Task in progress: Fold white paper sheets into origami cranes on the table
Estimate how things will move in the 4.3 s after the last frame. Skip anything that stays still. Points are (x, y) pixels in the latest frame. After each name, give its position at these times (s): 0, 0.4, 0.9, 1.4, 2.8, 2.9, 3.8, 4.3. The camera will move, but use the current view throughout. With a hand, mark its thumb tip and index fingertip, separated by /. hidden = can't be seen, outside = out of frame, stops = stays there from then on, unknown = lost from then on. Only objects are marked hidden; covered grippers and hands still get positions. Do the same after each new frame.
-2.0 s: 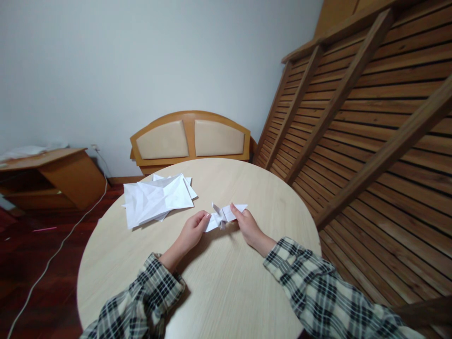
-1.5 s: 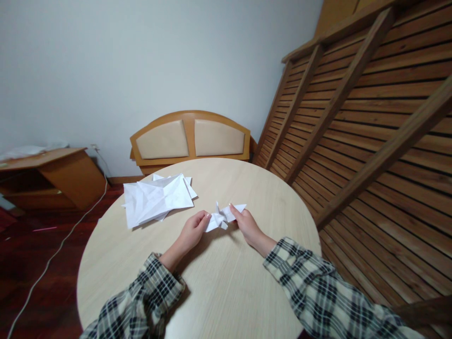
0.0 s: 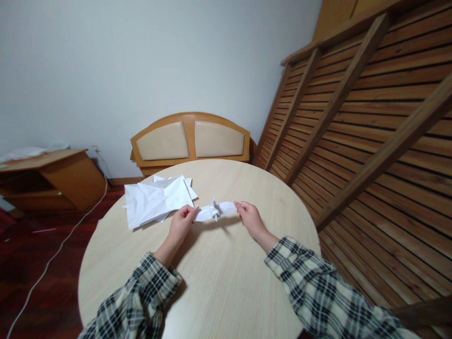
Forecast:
white origami crane: (215, 211) (247, 187) stops
creased white paper sheet: (159, 200) (159, 200) (159, 200) (159, 200) (159, 200) (159, 199) (180, 191) (215, 207)
left hand: (199, 207)/(194, 218) (192, 204)/(189, 216) (193, 205)/(189, 216) (191, 203)/(189, 214) (169, 212)/(169, 205) (168, 212)/(168, 206) (179, 205)/(181, 204) (206, 227)/(211, 227)
right hand: (234, 201)/(238, 214) (256, 192)/(253, 195) (256, 198)/(253, 193) (257, 196)/(257, 191) (246, 200)/(247, 186) (247, 200)/(247, 185) (242, 202)/(237, 194) (236, 201)/(238, 215)

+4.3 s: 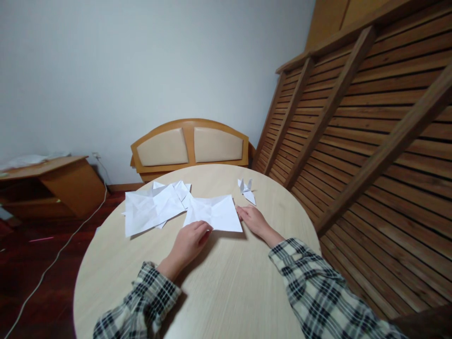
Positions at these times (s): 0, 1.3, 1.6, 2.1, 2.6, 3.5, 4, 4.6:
creased white paper sheet: (213, 213) (215, 217) (215, 216) (213, 215) (213, 215) (214, 227) stops
left hand: (205, 233)/(210, 233) (187, 216)/(189, 215) (193, 220)/(194, 219) (190, 219)/(191, 220) (190, 218)/(191, 218) (185, 223)/(184, 224) (186, 222)/(184, 221) (198, 221)/(189, 209)
right hand: (235, 206)/(237, 220) (238, 209)/(240, 212) (238, 209)/(241, 212) (237, 210)/(238, 211) (237, 211)/(238, 211) (239, 212)/(233, 212) stops

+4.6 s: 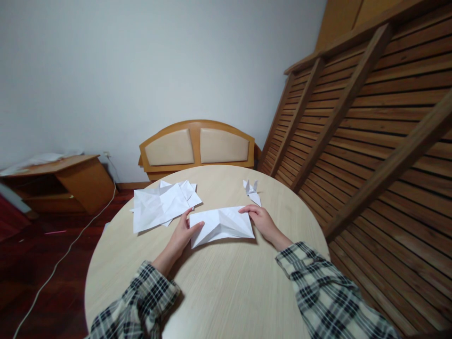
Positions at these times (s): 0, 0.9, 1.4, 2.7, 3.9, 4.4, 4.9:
creased white paper sheet: (220, 224) (217, 226) (217, 227) (211, 216) (223, 229) (220, 227) (219, 228)
left hand: (204, 221)/(194, 209) (201, 220)/(197, 213) (197, 220)/(196, 219) (195, 215)/(186, 213) (217, 233)/(215, 235) (211, 226)/(209, 233) (209, 225)/(204, 235)
right hand: (248, 212)/(239, 213) (237, 218)/(236, 204) (238, 216)/(236, 215) (235, 221)/(237, 218) (230, 222)/(237, 226) (229, 222)/(236, 229) (229, 223)/(238, 232)

